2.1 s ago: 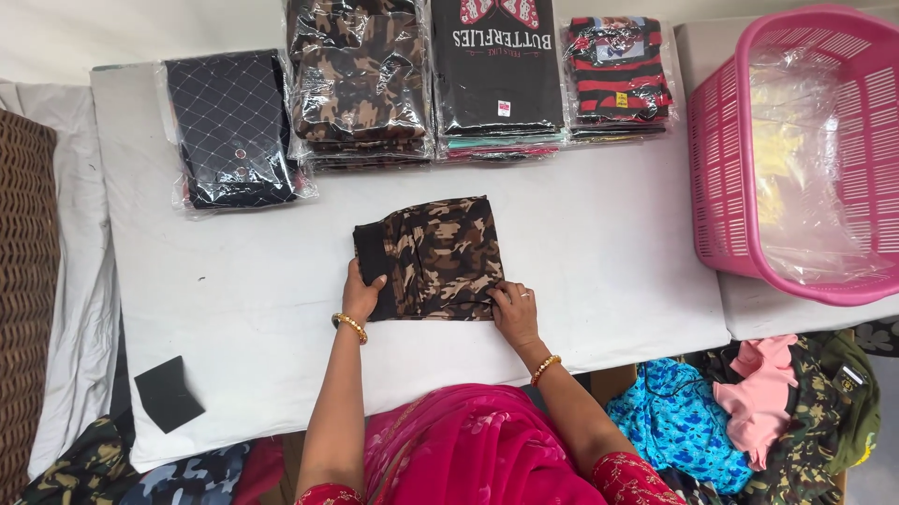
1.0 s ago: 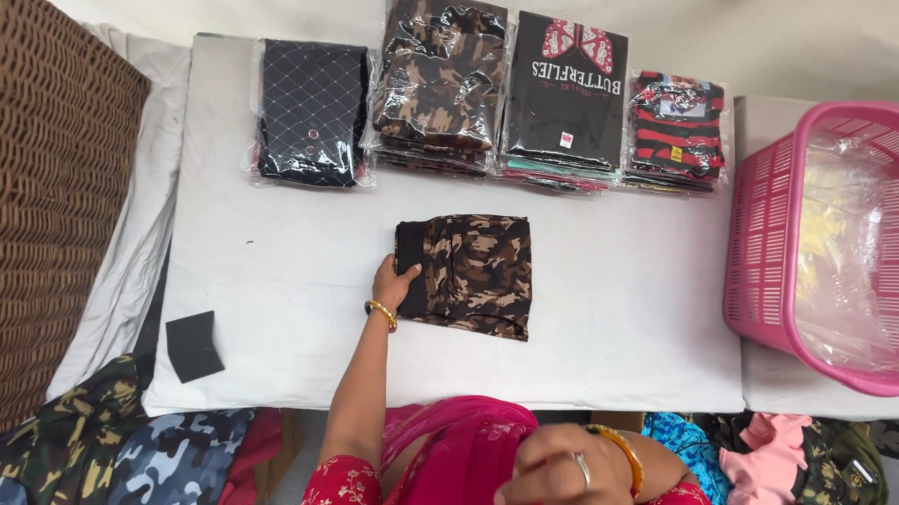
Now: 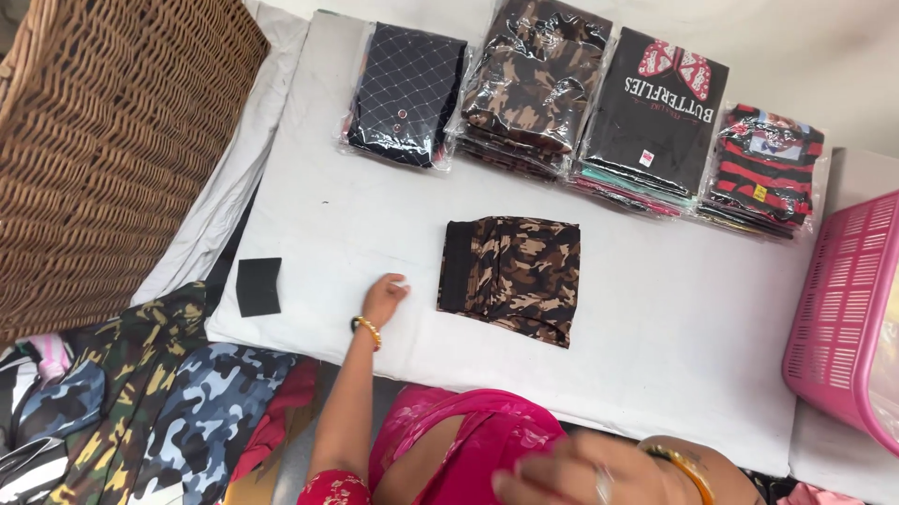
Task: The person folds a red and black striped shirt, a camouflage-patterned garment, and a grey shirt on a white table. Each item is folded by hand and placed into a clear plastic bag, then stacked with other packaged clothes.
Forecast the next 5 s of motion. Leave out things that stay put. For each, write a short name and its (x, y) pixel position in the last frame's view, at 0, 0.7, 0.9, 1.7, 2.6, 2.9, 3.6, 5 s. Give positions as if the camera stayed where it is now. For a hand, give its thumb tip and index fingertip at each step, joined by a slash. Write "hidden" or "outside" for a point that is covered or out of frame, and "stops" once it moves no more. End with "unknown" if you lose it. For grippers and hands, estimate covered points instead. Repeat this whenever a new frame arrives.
clear plastic bag: hidden hidden hidden hidden outside outside (496, 284) (550, 233)
left hand: (405, 291)/(399, 282) (279, 335)/(265, 321) (313, 316)/(299, 297) (368, 327)/(366, 314) (410, 316)/(413, 305) (404, 323)/(406, 312) (388, 260)/(425, 260) (442, 263)/(438, 251)

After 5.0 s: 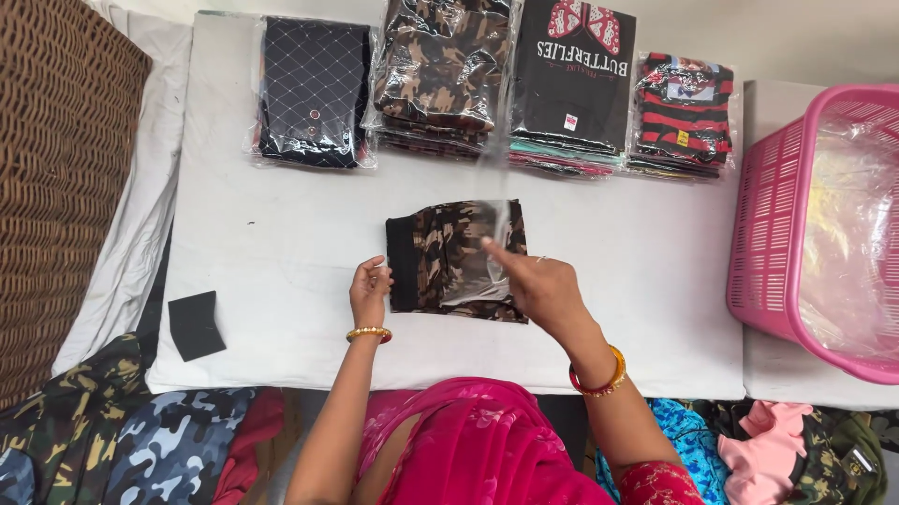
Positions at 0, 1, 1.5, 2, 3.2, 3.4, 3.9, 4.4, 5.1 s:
folded brown camouflage garment: (452, 258) (452, 258) (459, 255) (584, 260) (424, 257) (422, 258) (428, 258) stops
clear plastic bag: (485, 224) (400, 235) (397, 229) (411, 222) (422, 247) stops
left hand: (388, 269)/(382, 256) (407, 279)/(377, 247) (445, 317)/(455, 276) (435, 305)/(457, 288) (413, 300)/(409, 301) (423, 302)/(414, 299) (426, 307)/(415, 301) (434, 306)/(416, 300) (447, 280)/(418, 269)
right hand: (514, 272)/(486, 240) (512, 270)/(532, 247) (498, 276)/(502, 264) (621, 285)/(616, 265) (475, 263)/(486, 236) (469, 272)/(480, 244) (481, 276)/(485, 266) (487, 278)/(493, 248) (455, 300)/(462, 245)

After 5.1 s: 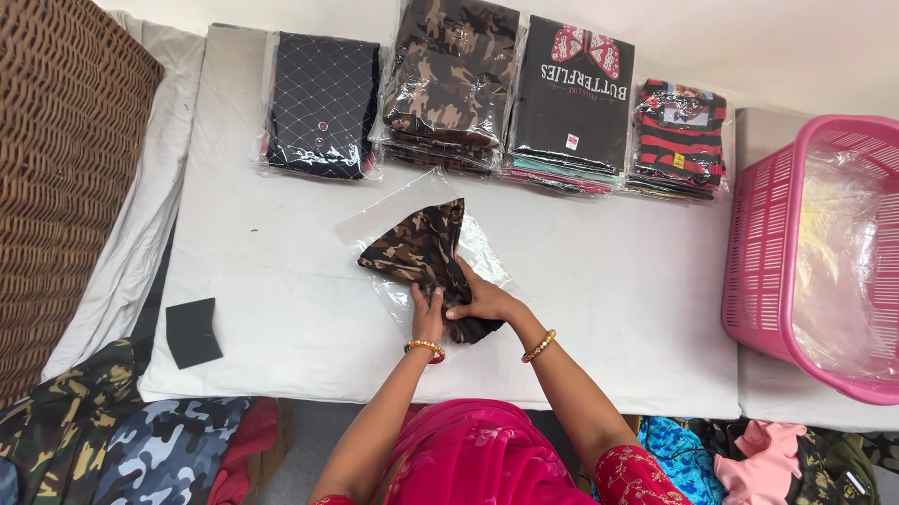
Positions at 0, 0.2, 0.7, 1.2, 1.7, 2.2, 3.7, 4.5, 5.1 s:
folded brown camouflage garment: (430, 261) (438, 254) (460, 243) (476, 243) (467, 318) (471, 329) (457, 262) (450, 275) (447, 279)
clear plastic bag: (421, 258) (421, 258) (413, 246) (405, 247) (400, 247) (394, 235) (449, 254) (448, 262) (449, 263)
left hand: (443, 290)/(415, 278) (449, 286)/(435, 267) (443, 328)/(454, 304) (435, 326)/(452, 311) (427, 313)/(438, 297) (418, 309)/(437, 281) (469, 340)/(511, 313) (455, 354)/(491, 338) (464, 352)/(491, 332)
right hand: (451, 309)/(459, 255) (452, 307)/(452, 253) (493, 282)/(473, 251) (500, 288)/(487, 258) (524, 345)/(488, 331) (525, 350)/(490, 342) (475, 320)/(476, 283) (453, 286)/(473, 250) (454, 276)/(469, 256)

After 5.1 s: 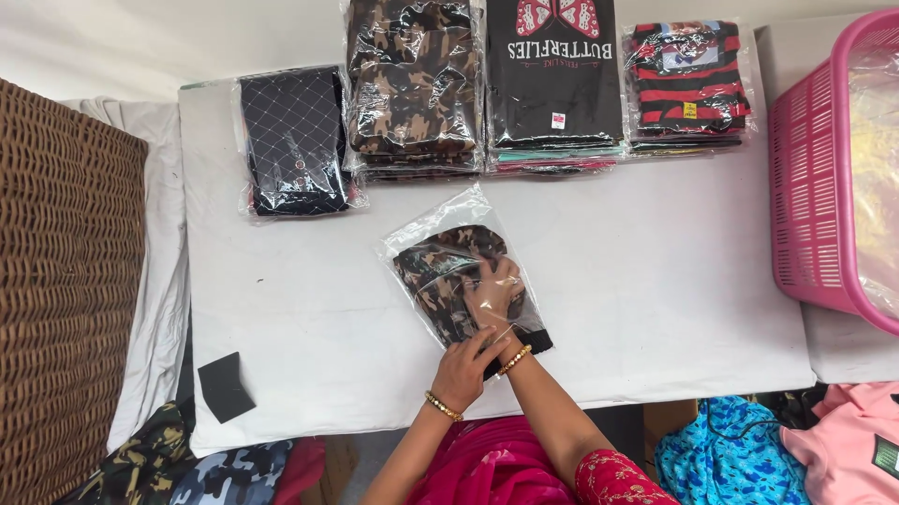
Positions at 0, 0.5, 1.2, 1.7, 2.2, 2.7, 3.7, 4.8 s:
folded brown camouflage garment: (458, 288) (450, 293) (452, 294) (428, 280) (430, 278) (414, 279) (409, 282) (415, 269)
clear plastic bag: (452, 274) (438, 285) (438, 284) (433, 282) (433, 280) (422, 285) (415, 284) (422, 274)
left hand: (480, 363)/(504, 340) (483, 372)/(507, 350) (485, 379)/(505, 356) (485, 395)/(484, 363) (478, 389)/(477, 375) (474, 388)/(481, 376) (475, 369)/(464, 334) (488, 360)/(475, 329)
right hand: (464, 284)/(476, 260) (452, 299)/(445, 270) (452, 293)/(442, 265) (431, 328)/(420, 298) (463, 330)/(451, 297) (435, 321)/(433, 284) (413, 265)/(424, 230) (409, 247)/(422, 208)

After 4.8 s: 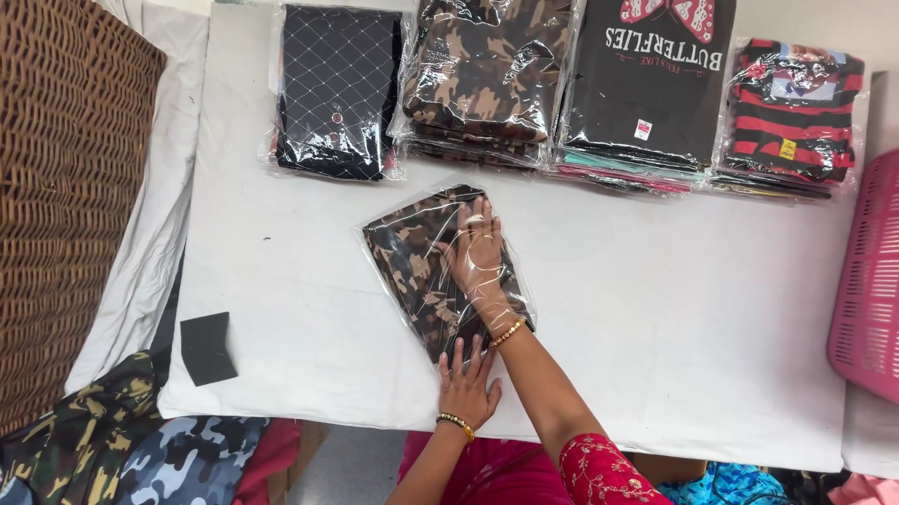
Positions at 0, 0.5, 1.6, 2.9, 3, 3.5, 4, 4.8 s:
left hand: (496, 379)/(490, 344) (497, 327)/(480, 293) (493, 235)/(485, 202) (488, 401)/(484, 365) (488, 402)/(484, 365) (452, 391)/(459, 366) (412, 360)/(452, 340) (429, 336)/(424, 345)
right hand: (440, 244)/(463, 205) (493, 353)/(486, 325) (485, 362)/(484, 331) (502, 331)/(469, 312) (505, 328)/(470, 308) (522, 355)/(506, 343) (553, 329)/(517, 320) (542, 297)/(542, 308)

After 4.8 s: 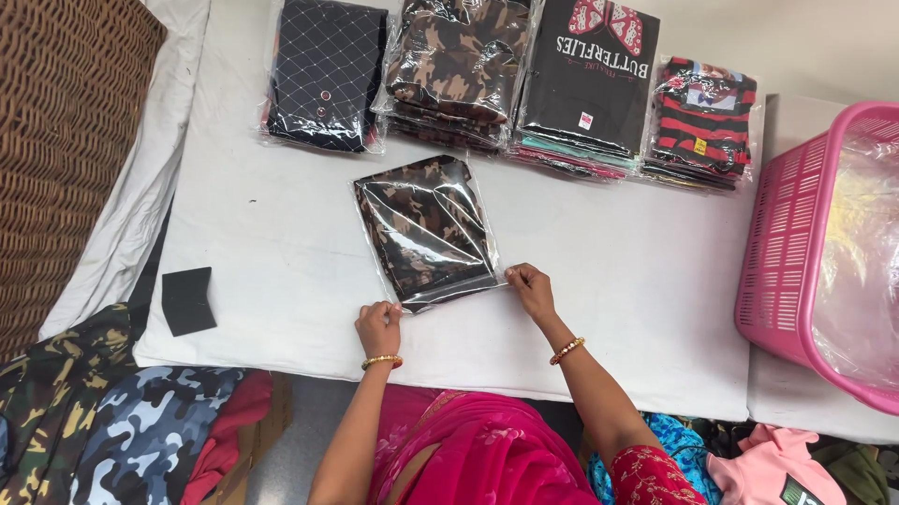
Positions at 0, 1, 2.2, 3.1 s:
folded brown camouflage garment: (426, 231) (415, 231) (489, 51) (489, 43)
clear plastic bag: (427, 234) (420, 233) (489, 54) (488, 46)
left hand: (402, 307)/(397, 316) (378, 273)/(383, 290) (430, 101)/(423, 100) (421, 105)/(397, 92)
right hand: (508, 272)/(508, 283) (455, 273)/(441, 252) (538, 130)/(533, 131) (546, 126)/(561, 115)

